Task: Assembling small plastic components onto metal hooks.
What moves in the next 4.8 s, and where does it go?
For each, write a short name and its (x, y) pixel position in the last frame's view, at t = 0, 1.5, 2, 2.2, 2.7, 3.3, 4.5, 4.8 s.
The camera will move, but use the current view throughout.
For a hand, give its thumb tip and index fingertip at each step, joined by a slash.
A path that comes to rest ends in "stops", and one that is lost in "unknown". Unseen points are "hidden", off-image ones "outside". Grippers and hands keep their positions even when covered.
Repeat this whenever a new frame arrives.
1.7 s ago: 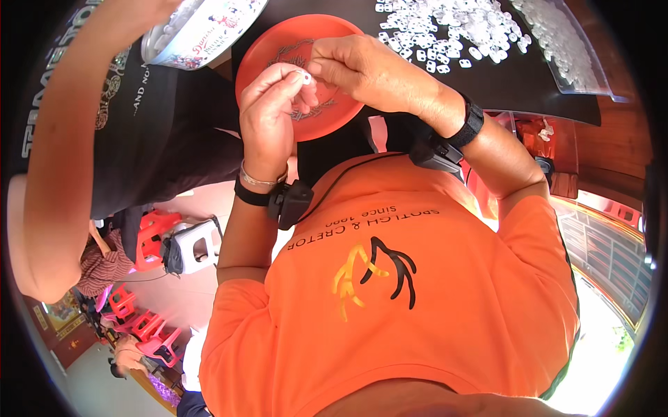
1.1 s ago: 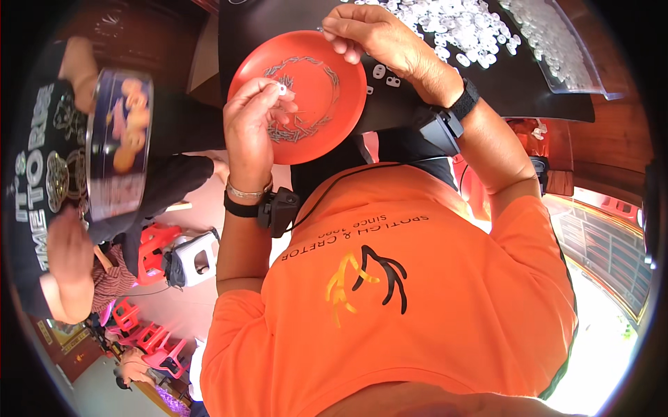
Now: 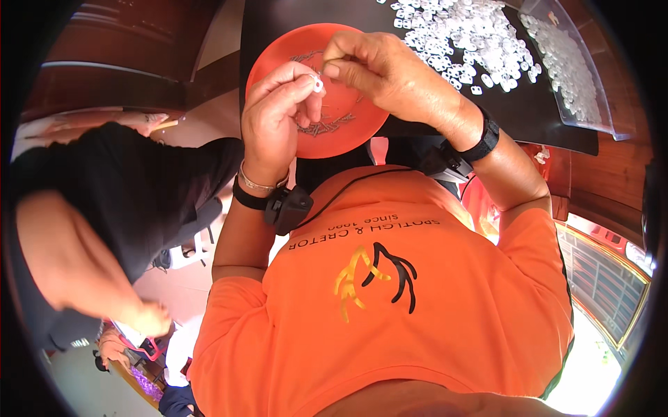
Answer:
white two-hole plastic insert: (317, 84) (307, 80) (317, 87) (321, 92) (319, 91) (323, 99) (320, 74) (322, 73)
small metal spring: (320, 73) (317, 72) (319, 81) (320, 85) (321, 85) (321, 93) hidden hidden
left hand: (305, 77)/(322, 91) (302, 80)/(307, 94) (314, 91)/(313, 95) (316, 96)/(315, 100) (314, 94)/(313, 101) (315, 102)/(313, 108) (318, 75)/(311, 74) (320, 75)/(314, 76)
right hand: (331, 66)/(337, 70) (328, 68)/(335, 68) (329, 80)/(333, 80) (329, 82)/(332, 79) (332, 84)/(337, 80) (331, 86)/(336, 86) (413, 46)/(417, 40) (402, 4)/outside

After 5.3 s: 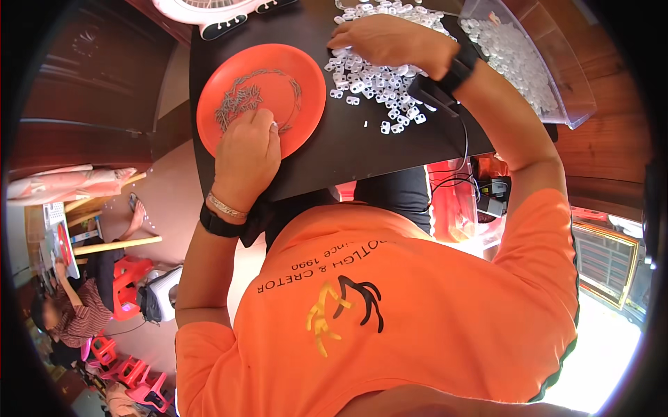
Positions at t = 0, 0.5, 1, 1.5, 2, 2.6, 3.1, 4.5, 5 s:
white two-hole plastic insert: (274, 126) (294, 43) (302, 55) (306, 60) (298, 58) (292, 57) (296, 55) (307, 70) (306, 70)
small metal spring: hidden (296, 33) (306, 47) (311, 53) (302, 49) (297, 49) (301, 47) (312, 65) (312, 64)
left hand: (273, 126)/(267, 128) (281, 44)/(299, 54) (292, 53)/(307, 66) (296, 58)/(311, 71) (287, 56)/(301, 70) (284, 56)/(296, 68) (288, 54)/(300, 68) (305, 70)/(305, 84) (303, 68)/(306, 83)
right hand: (360, 50)/(338, 45) (346, 71)/(341, 59) (352, 70)/(350, 64) (355, 54)/(346, 49) (360, 52)/(357, 48) (359, 82)/(353, 72) (362, 93)/(356, 85) (330, 55)/(323, 50) (332, 56)/(324, 47)

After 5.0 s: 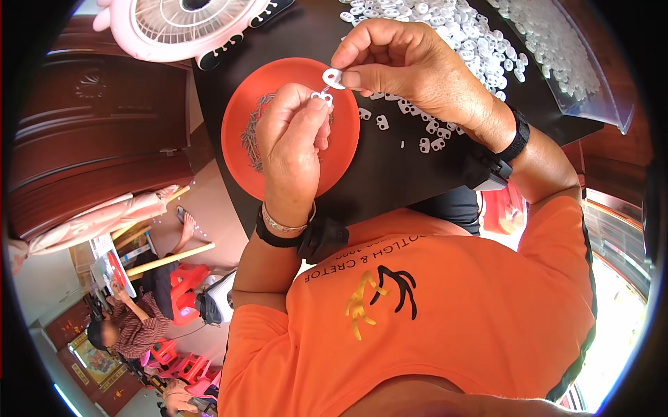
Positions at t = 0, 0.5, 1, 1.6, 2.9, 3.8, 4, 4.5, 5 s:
white two-hole plastic insert: (322, 99) (327, 99) (308, 93) (213, 150) (229, 97) (302, 85) (304, 86) (309, 91) (306, 95)
white oval plastic housing: (334, 78) (335, 76) (341, 70) (349, 86) (347, 80) hidden hidden hidden hidden
left hand: (317, 98)/(326, 114) (324, 100)/(331, 115) (301, 92)/(314, 105) (202, 158)/(223, 154) (219, 103)/(234, 104) (296, 88)/(308, 98) (298, 90)/(309, 101) (309, 95)/(314, 103) (302, 97)/(309, 110)
right hand: (349, 79)/(336, 69) (352, 76)/(340, 66) (353, 63)/(333, 61) (337, 75)/(339, 73) (344, 64)/(344, 60) (301, 72)/(305, 79) (306, 69)/(307, 74) (313, 80)/(316, 84) (309, 84)/(315, 83)

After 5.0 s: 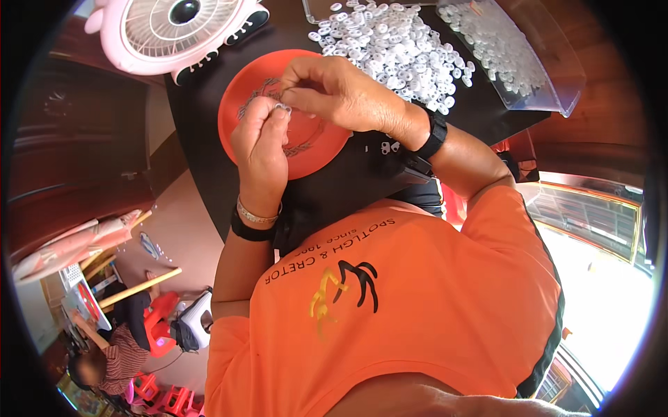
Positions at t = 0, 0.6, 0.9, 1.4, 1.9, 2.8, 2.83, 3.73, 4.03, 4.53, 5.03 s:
white two-hole plastic insert: (283, 107) (289, 106) (290, 104) (254, 96) (268, 98) (279, 103) (279, 103) (281, 104) (281, 104) (280, 103) (278, 99)
white oval plastic housing: hidden hidden hidden (317, 92) (287, 84) (284, 85) (284, 85) (284, 86) (283, 85) (283, 88) (278, 93)
small metal spring: (288, 100) (289, 101) (287, 99) (253, 85) (268, 88) (281, 95) (281, 95) (282, 95) (282, 95) (281, 96) hidden
left hand: (280, 110)/(285, 121) (285, 109)/(288, 122) (285, 107)/(290, 119) (248, 98)/(262, 105) (261, 99)/(278, 106) (276, 104)/(282, 116) (277, 104)/(282, 116) (276, 105)/(285, 117) (275, 105)/(283, 119) (275, 104)/(283, 119) (274, 103)/(285, 110)
right hand: (287, 98)/(291, 97) (293, 98)/(290, 100) (290, 96)/(298, 98) (321, 93)/(319, 85) (300, 83)/(286, 73) (293, 79)/(288, 79) (293, 80)/(288, 79) (292, 80)/(288, 81) (291, 81)/(288, 80) (292, 85)/(288, 82) (289, 103)/(280, 93)

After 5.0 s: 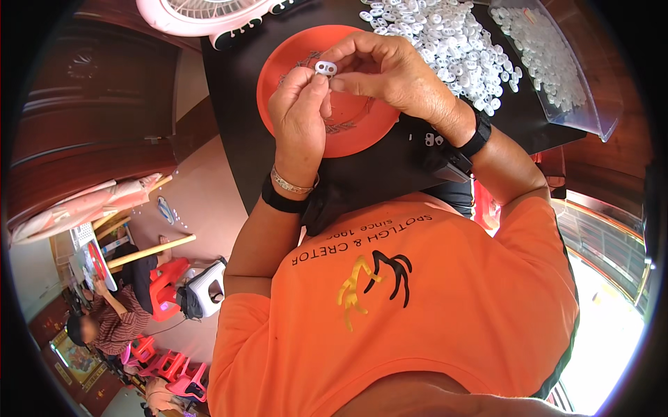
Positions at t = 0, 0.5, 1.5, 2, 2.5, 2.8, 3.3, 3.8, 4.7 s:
white two-hole plastic insert: hidden hidden hidden hidden hidden hidden hidden (399, 77) (294, 61)
left hand: (320, 77)/(331, 86) (321, 73)/(338, 78) (282, 69)/(308, 72) (278, 63)/(303, 65) (296, 62)/(315, 69) (306, 63)/(324, 69) (308, 65)/(325, 73) (328, 70)/(343, 82) (289, 62)/(303, 71)
right hand: (336, 79)/(328, 67) (336, 96)/(327, 71) unknown

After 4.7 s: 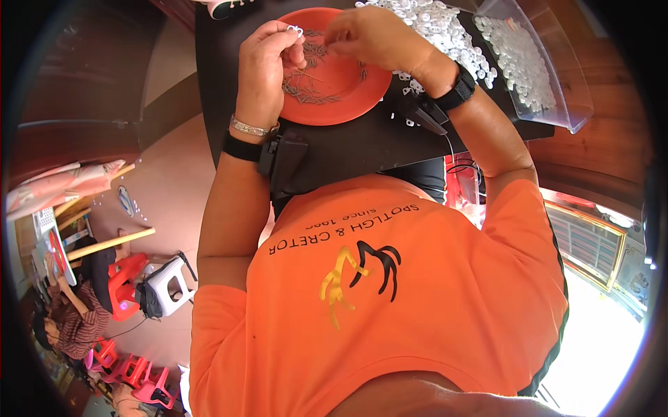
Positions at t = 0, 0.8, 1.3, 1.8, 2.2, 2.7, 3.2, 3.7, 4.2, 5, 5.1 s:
white two-hole plastic insert: (295, 31) (308, 35) (323, 40) (325, 42) (325, 43) (324, 43) (322, 45) (311, 38) (317, 41) (324, 43) (325, 46)
left hand: (291, 31)/(302, 42) (302, 34)/(313, 43) (322, 41)/(328, 52) (324, 43)/(329, 55) (323, 45)/(325, 57) (323, 45)/(325, 57) (323, 49)/(325, 60) (314, 40)/(317, 54) (315, 42)/(320, 53) (320, 45)/(327, 57) (321, 45)/(327, 57)
right hand: (330, 45)/(330, 36) (341, 49)/(333, 39) (342, 28)/(335, 29) (330, 28)/(329, 39) (331, 27)/(332, 38) (329, 29)/(332, 41) (326, 37)/(330, 47) (371, 5)/(377, 9) (386, 19)/(381, 11) (379, 20)/(365, 5) (370, 22)/(357, 12)

